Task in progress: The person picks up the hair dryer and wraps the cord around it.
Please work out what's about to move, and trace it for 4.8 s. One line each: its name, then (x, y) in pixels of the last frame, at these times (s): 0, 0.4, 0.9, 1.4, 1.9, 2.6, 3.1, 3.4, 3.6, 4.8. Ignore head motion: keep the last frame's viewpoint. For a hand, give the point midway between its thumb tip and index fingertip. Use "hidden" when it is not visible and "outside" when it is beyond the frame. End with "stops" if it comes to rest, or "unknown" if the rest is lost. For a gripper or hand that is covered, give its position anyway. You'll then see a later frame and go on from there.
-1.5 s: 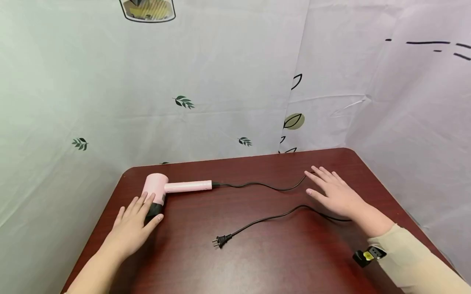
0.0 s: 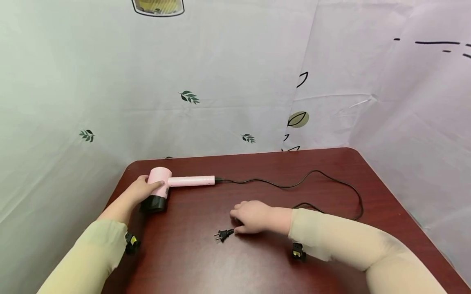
pink hair dryer with black cord: (169, 183) (168, 183) (169, 182) (168, 183) (164, 183) (162, 181) (169, 180) (177, 180) (182, 179) (185, 172)
left hand: (147, 181) (149, 181) (150, 182) (149, 183) (144, 182) (142, 180) (152, 185) (160, 187) (166, 186) (165, 175)
right hand: (232, 230) (219, 239) (218, 239) (215, 240) (227, 198) (240, 181) (240, 180) (239, 176) (240, 174) (209, 195)

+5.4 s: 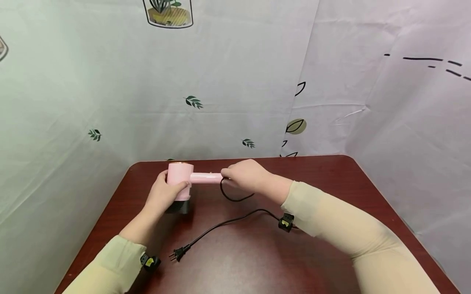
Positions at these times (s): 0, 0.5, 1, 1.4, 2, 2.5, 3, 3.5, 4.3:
pink hair dryer with black cord: (191, 178) (197, 185) (203, 192) (205, 195) (204, 188) (206, 178) (205, 175) (196, 172) (191, 179)
left hand: (173, 176) (180, 180) (186, 185) (190, 189) (189, 186) (187, 180) (187, 177) (176, 176) (171, 178)
right hand: (225, 181) (223, 185) (221, 191) (216, 194) (209, 189) (206, 187) (210, 190) (206, 208) (215, 196)

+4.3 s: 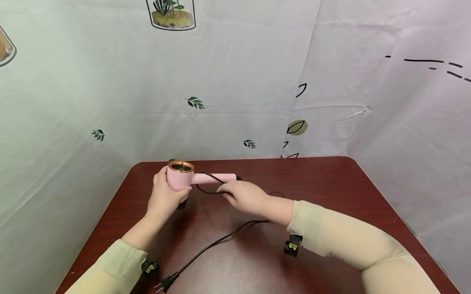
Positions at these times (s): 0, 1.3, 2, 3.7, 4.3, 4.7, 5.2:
pink hair dryer with black cord: (193, 179) (200, 192) (194, 189) (202, 181) (204, 177) (195, 171) (184, 169)
left hand: (173, 178) (180, 183) (175, 181) (185, 184) (186, 181) (177, 177) (166, 176)
right hand: (216, 196) (219, 167) (224, 163) unknown

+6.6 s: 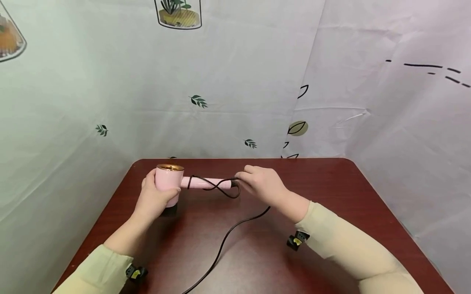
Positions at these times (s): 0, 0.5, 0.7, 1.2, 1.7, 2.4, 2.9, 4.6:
pink hair dryer with black cord: (183, 182) (182, 188) (181, 190) (180, 197) (183, 207) (185, 206) (182, 203) (195, 181)
left hand: (160, 179) (161, 182) (162, 184) (164, 189) (167, 198) (169, 198) (165, 197) (176, 183)
right hand: (233, 181) (234, 169) (237, 167) (236, 168) (245, 161) (240, 164) (243, 170) (217, 190)

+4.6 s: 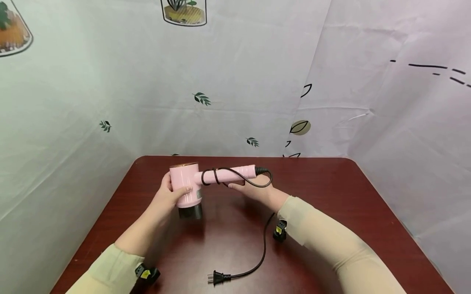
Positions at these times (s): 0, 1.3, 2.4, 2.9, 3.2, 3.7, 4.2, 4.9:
pink hair dryer with black cord: (198, 179) (184, 171) (185, 184) (186, 188) (186, 190) (188, 191) (194, 189) (196, 176)
left hand: (180, 180) (163, 173) (166, 178) (168, 182) (169, 184) (170, 186) (176, 186) (177, 178)
right hand: (220, 187) (223, 201) (222, 177) (227, 170) (227, 167) (225, 165) (226, 172) (229, 185)

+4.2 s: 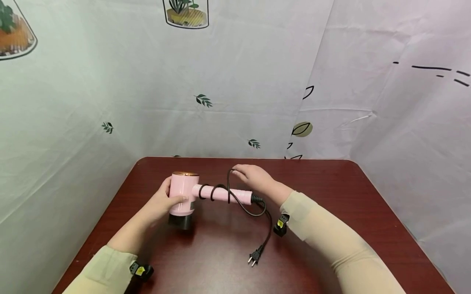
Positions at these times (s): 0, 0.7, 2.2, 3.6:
pink hair dryer with black cord: (196, 191) (198, 178) (192, 178) (209, 199)
left hand: (177, 188) (179, 180) (171, 179) (193, 191)
right hand: (228, 174) (230, 187) (225, 208) (228, 185)

